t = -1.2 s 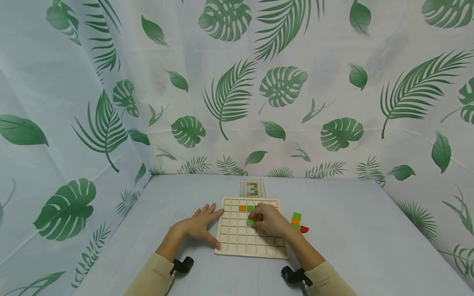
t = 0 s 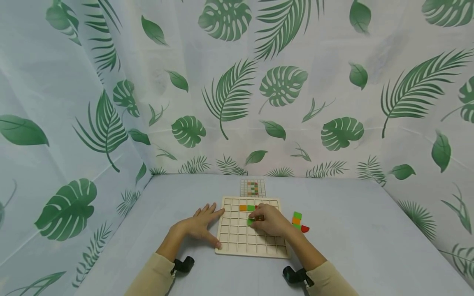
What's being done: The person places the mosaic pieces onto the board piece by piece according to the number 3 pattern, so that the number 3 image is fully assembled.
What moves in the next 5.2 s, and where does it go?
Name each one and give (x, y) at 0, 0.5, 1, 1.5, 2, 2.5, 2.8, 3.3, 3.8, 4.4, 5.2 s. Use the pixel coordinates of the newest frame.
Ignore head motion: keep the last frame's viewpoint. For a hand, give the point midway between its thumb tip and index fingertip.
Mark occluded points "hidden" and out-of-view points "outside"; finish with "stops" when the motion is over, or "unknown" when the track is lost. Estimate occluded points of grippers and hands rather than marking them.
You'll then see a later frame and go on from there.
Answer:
right hand: (257, 221) (263, 214) (281, 203) (290, 200) (294, 202) (299, 204) (300, 208) (303, 214) (303, 214) (304, 214) (303, 208)

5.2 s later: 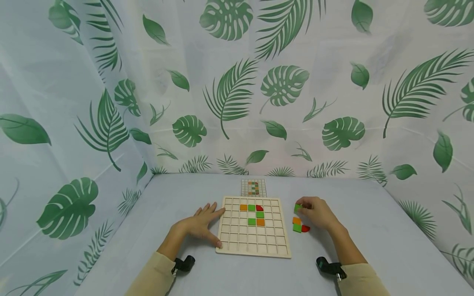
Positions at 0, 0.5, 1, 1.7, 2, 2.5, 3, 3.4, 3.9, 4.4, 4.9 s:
green square tile: (297, 208) (293, 205) (283, 206) (271, 214) (269, 213) (264, 219) (262, 222) (261, 227) stops
right hand: (304, 207) (299, 204) (289, 205) (277, 212) (276, 212) (273, 218) (269, 219) (267, 224) stops

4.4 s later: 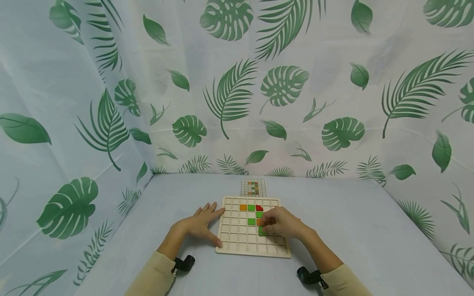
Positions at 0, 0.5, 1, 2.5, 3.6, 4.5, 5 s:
right hand: (269, 230) (267, 227) (268, 229) (268, 229) (295, 207) (305, 217) (306, 222)

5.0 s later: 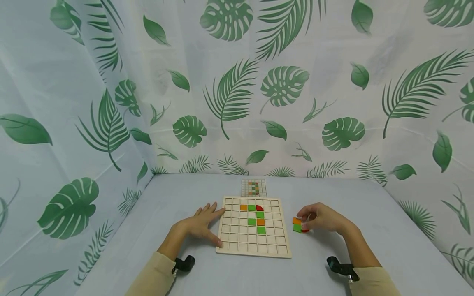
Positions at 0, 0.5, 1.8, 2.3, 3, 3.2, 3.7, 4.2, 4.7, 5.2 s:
red quarter-circle tile: (305, 230) (305, 227) (305, 216) (301, 211) (288, 208) (281, 210) (273, 214) (265, 221) (263, 227) (262, 234)
right hand: (306, 222) (309, 227) (311, 218) (307, 209) (295, 205) (288, 207) (279, 211) (272, 219) (270, 224) (268, 231)

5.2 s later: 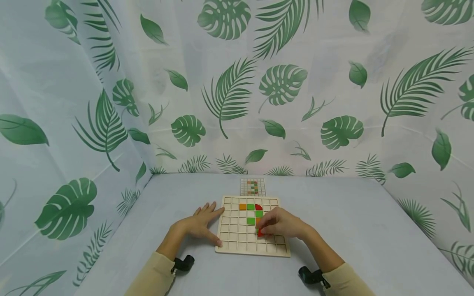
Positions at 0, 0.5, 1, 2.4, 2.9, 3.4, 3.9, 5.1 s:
right hand: (267, 230) (266, 235) (268, 236) (267, 238) (267, 237) (268, 236) (267, 223) (287, 206)

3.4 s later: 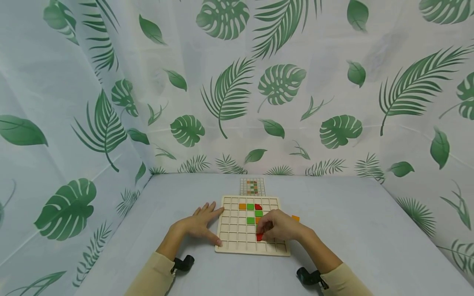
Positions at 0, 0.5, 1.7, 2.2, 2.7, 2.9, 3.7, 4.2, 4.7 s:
right hand: (268, 236) (266, 222) (286, 206) (290, 209) (296, 215) (298, 220) (301, 227) stops

